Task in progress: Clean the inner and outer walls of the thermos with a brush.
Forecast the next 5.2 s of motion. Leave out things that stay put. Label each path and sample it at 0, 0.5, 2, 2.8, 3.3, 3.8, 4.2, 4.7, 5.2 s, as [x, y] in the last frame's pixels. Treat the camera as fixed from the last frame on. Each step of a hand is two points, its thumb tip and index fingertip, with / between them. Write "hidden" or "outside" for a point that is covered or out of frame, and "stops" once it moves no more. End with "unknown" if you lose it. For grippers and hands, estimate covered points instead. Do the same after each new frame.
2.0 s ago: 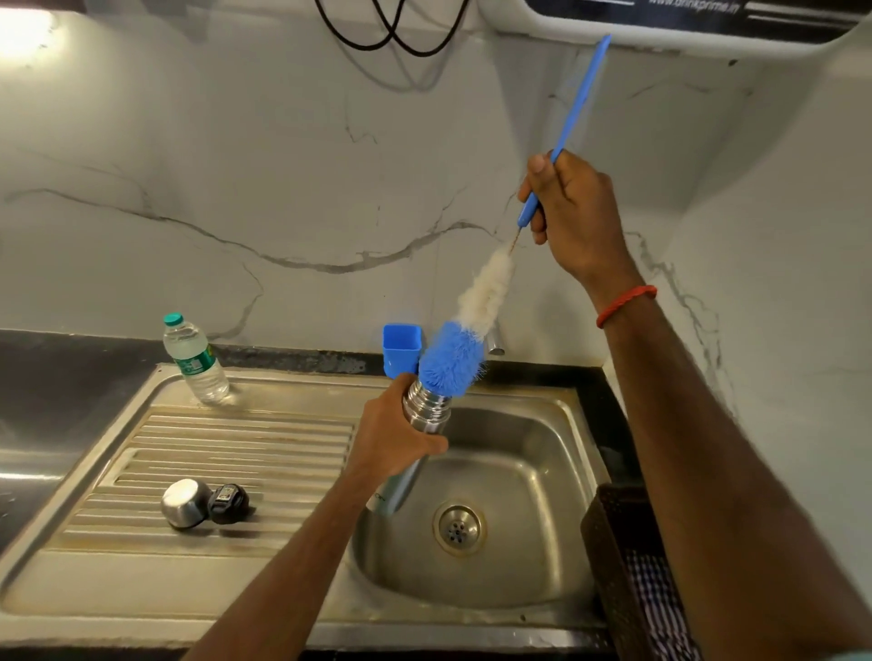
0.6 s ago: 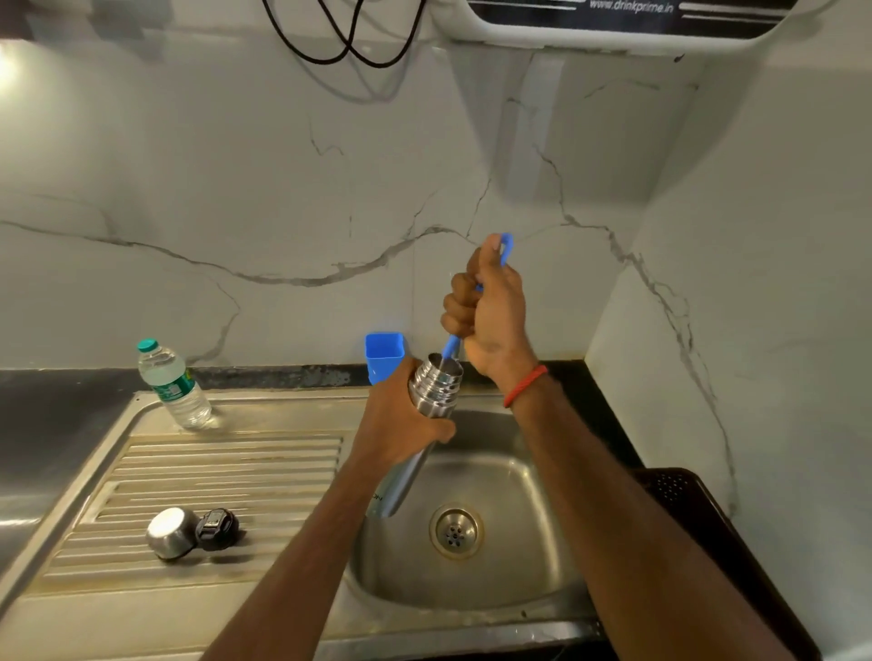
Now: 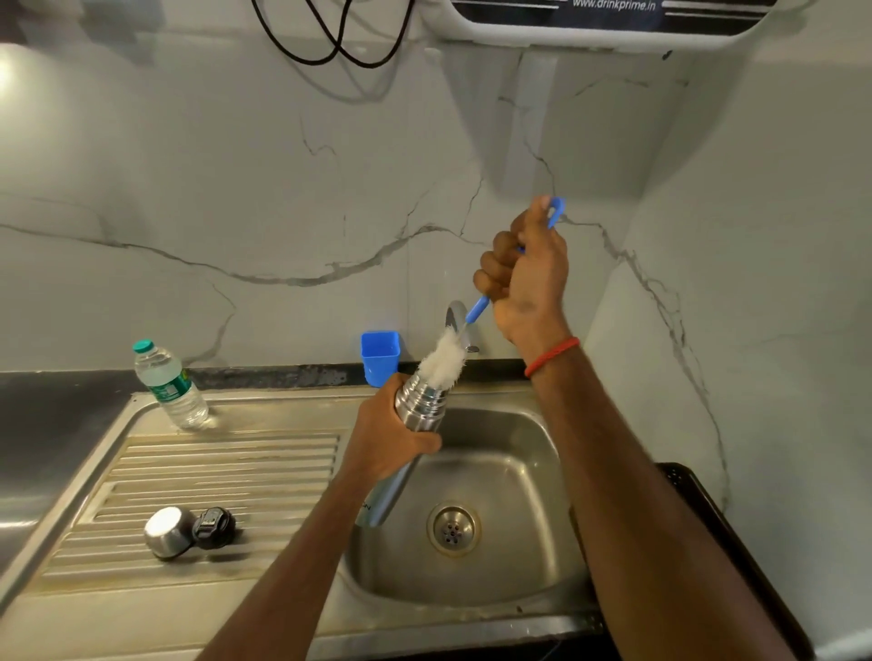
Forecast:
stainless steel thermos: [398, 457] [391, 434] [415, 443] [409, 422] [409, 428] [390, 409] [361, 410] [383, 402] [359, 408]
blue and white bottle brush: [462, 328] [446, 338] [464, 355] [465, 326] [448, 348] [436, 355] [449, 362] [456, 354] [457, 357]
left hand: [442, 442]/[422, 391] [436, 426]/[419, 372] [445, 448]/[452, 393] [452, 414]/[429, 359] [449, 422]/[425, 369] [426, 429]/[408, 376] [413, 428]/[405, 373] [433, 412]/[424, 359] [409, 415]/[398, 365]
right hand: [533, 207]/[522, 254] [511, 219]/[502, 266] [575, 206]/[532, 266] [577, 200]/[534, 242] [499, 233]/[485, 252] [463, 334]/[450, 338] [482, 349]/[491, 340] [467, 338]/[481, 339] [470, 335]/[493, 340]

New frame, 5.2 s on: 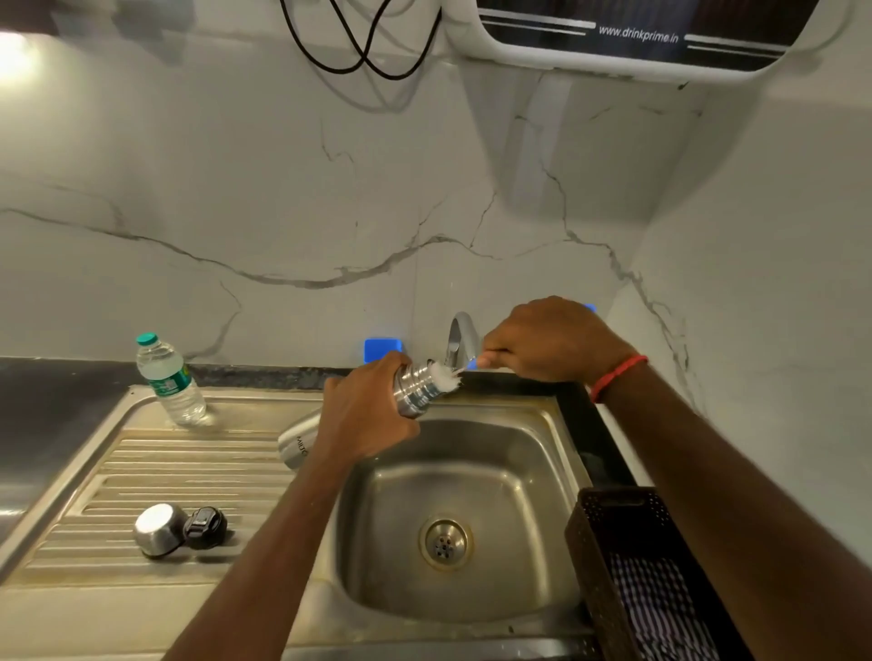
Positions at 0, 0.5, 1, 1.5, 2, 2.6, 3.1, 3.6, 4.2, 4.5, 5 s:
stainless steel thermos: [362, 414] [336, 412] [344, 396] [341, 418] [380, 446] [377, 458] [386, 450] [400, 459] [395, 446] [402, 438] [388, 452]
blue and white bottle brush: [465, 368] [502, 338] [533, 322] [605, 270] [537, 361] [522, 400] [500, 388] [487, 382] [507, 382] [502, 374] [494, 380]
left hand: [412, 424]/[404, 373] [389, 425]/[383, 371] [383, 421]/[388, 358] [373, 412]/[356, 359] [398, 376]/[399, 383] [441, 424]/[403, 373] [435, 406]/[410, 381] [449, 411]/[403, 372] [424, 388]/[399, 368] [429, 381]/[400, 373] [404, 376]/[410, 388]
right hand: [479, 348]/[501, 354] [520, 330]/[514, 317] [569, 309]/[563, 296] [645, 260]/[645, 266] [566, 364]/[556, 369] [535, 403]/[521, 403] [517, 396]/[506, 398] [506, 388]/[496, 390] [534, 395]/[523, 396] [522, 385]/[513, 396] [513, 391]/[510, 407]

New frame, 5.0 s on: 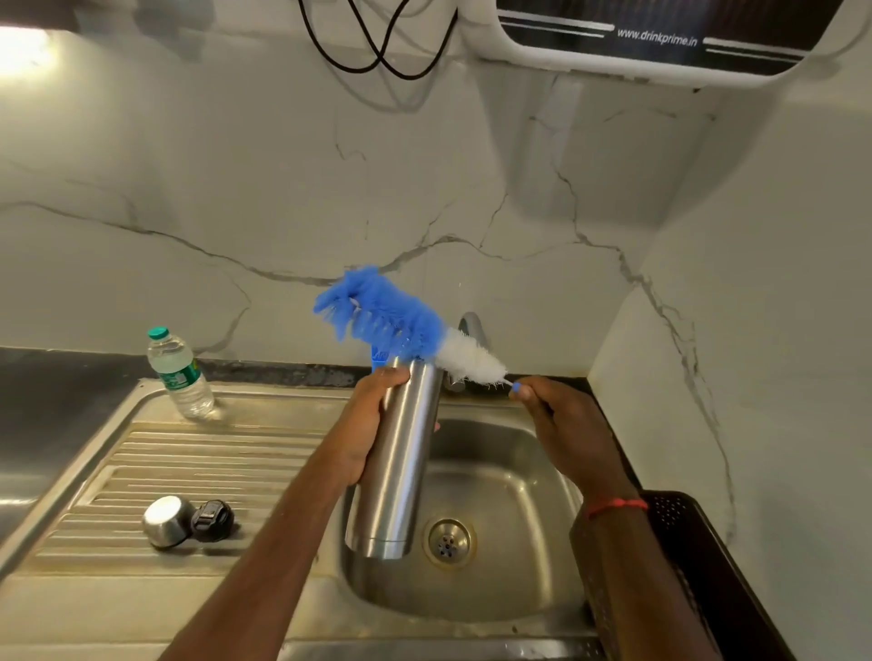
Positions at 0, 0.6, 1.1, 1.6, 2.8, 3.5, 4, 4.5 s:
stainless steel thermos: [398, 450] [386, 449] [396, 449] [403, 458] [403, 428] stops
blue and white bottle brush: [504, 380] [528, 404] [536, 406] [524, 405] [511, 439] [509, 392] [506, 396] [499, 397]
left hand: [415, 374]/[420, 386] [413, 395]/[402, 372] [419, 382]/[410, 379] [397, 367]/[437, 401] [395, 386]/[414, 407] [391, 379]/[431, 400] [391, 361]/[437, 379] [393, 386]/[431, 407]
right hand: [523, 392]/[519, 407] [540, 412]/[529, 420] [546, 414]/[534, 421] [530, 413]/[518, 424] [526, 435]/[516, 437] [524, 403]/[515, 405] [519, 409]/[510, 410] [511, 411]/[502, 411]

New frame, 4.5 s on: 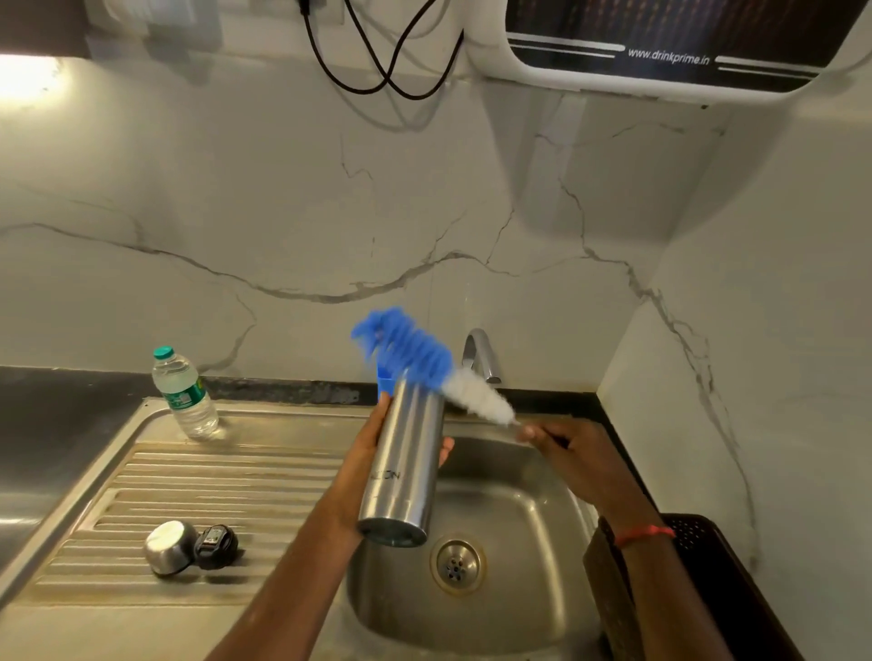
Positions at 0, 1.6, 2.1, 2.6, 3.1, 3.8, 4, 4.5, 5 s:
stainless steel thermos: [407, 447] [405, 442] [398, 435] [402, 426] [399, 425] [404, 430] [393, 424] [396, 431] [420, 439]
blue and white bottle brush: [511, 420] [510, 414] [511, 414] [507, 427] [496, 462] [520, 396] [485, 482] [495, 428] [498, 424]
left hand: [401, 409]/[440, 429] [394, 406]/[422, 422] [379, 401]/[422, 415] [396, 406]/[419, 421] [388, 404]/[410, 424] [387, 398]/[427, 414] [375, 414]/[389, 431] [385, 391]/[425, 406] [410, 403]/[433, 419]
right hand: [523, 434]/[514, 434] [521, 427]/[513, 430] [523, 425]/[514, 432] [518, 436]/[509, 443] [511, 456]/[502, 461] [534, 409]/[526, 419] [493, 485]/[487, 494] [506, 444]/[499, 457] [521, 435]/[512, 448]

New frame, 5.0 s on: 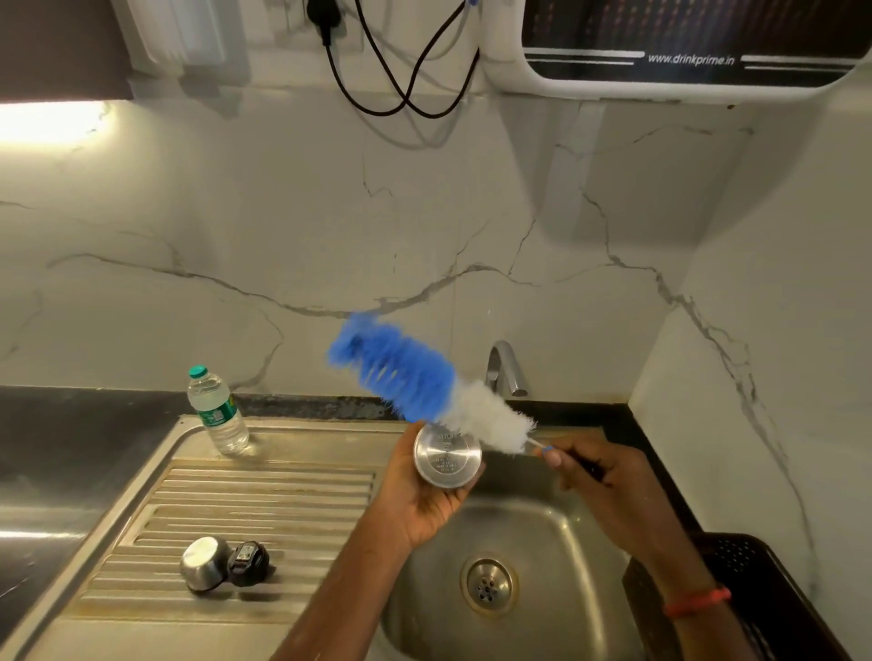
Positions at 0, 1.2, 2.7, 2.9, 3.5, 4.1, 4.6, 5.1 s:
stainless steel thermos: [447, 454] [459, 457] [436, 471] [431, 482] [402, 463] [386, 472] [387, 466] [389, 461]
blue and white bottle brush: [527, 439] [517, 439] [495, 464] [493, 490] [487, 421] [451, 393] [429, 349] [423, 336]
left hand: [436, 418]/[459, 434] [441, 423]/[462, 439] [424, 440]/[447, 457] [414, 441]/[441, 456] [394, 438]/[423, 458] [386, 439]/[408, 453] [388, 438]/[411, 448] [388, 433]/[412, 446]
right hand: [551, 449]/[543, 463] [540, 453]/[529, 467] [508, 483]/[507, 508] [515, 490]/[512, 516] [496, 442]/[484, 427] [461, 400]/[449, 382] [443, 320]/[421, 336] [420, 313]/[418, 323]

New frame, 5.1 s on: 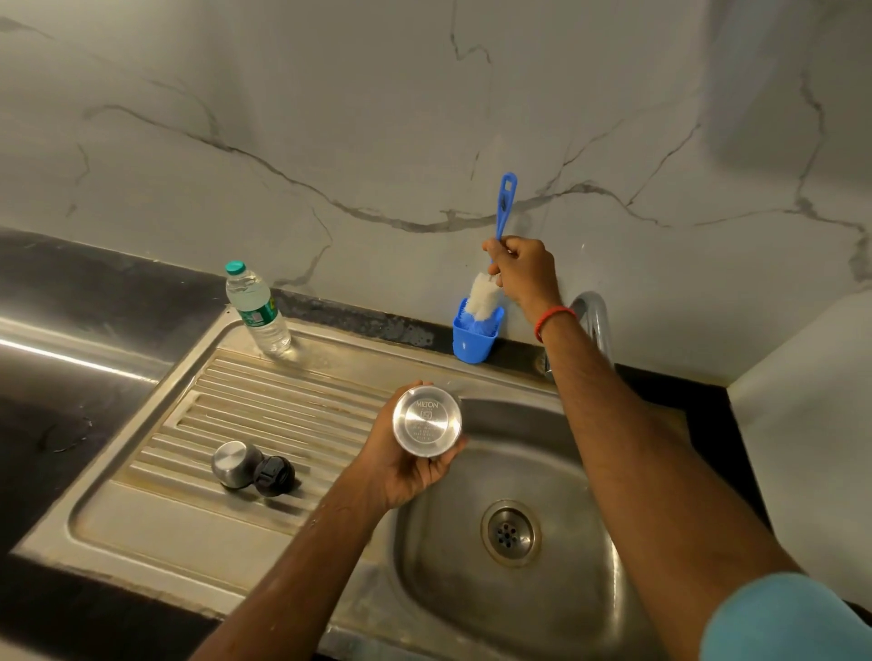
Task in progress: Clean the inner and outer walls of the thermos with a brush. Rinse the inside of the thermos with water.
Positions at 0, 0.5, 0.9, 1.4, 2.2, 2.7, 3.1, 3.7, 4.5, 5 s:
stainless steel thermos: [426, 421] [424, 425] [469, 432] [527, 460] [581, 472] [565, 449] [561, 434] [564, 433] [563, 431] [553, 487]
left hand: [431, 390]/[457, 408] [431, 394]/[456, 413] [469, 403]/[436, 380] [548, 494]/[530, 408] [567, 389]/[563, 396] [569, 372]/[551, 365] [560, 357]/[545, 373] [547, 376]/[530, 408] [538, 378]/[528, 404] [554, 431]/[540, 458]
right hand: [496, 241]/[491, 253] [500, 276]/[510, 256] [488, 390]/[485, 386] [509, 422]/[533, 395] [549, 456]/[585, 417] [538, 445]/[568, 408] [535, 433]/[569, 397] [540, 438]/[573, 399] [539, 433]/[573, 394] [559, 428]/[584, 421]

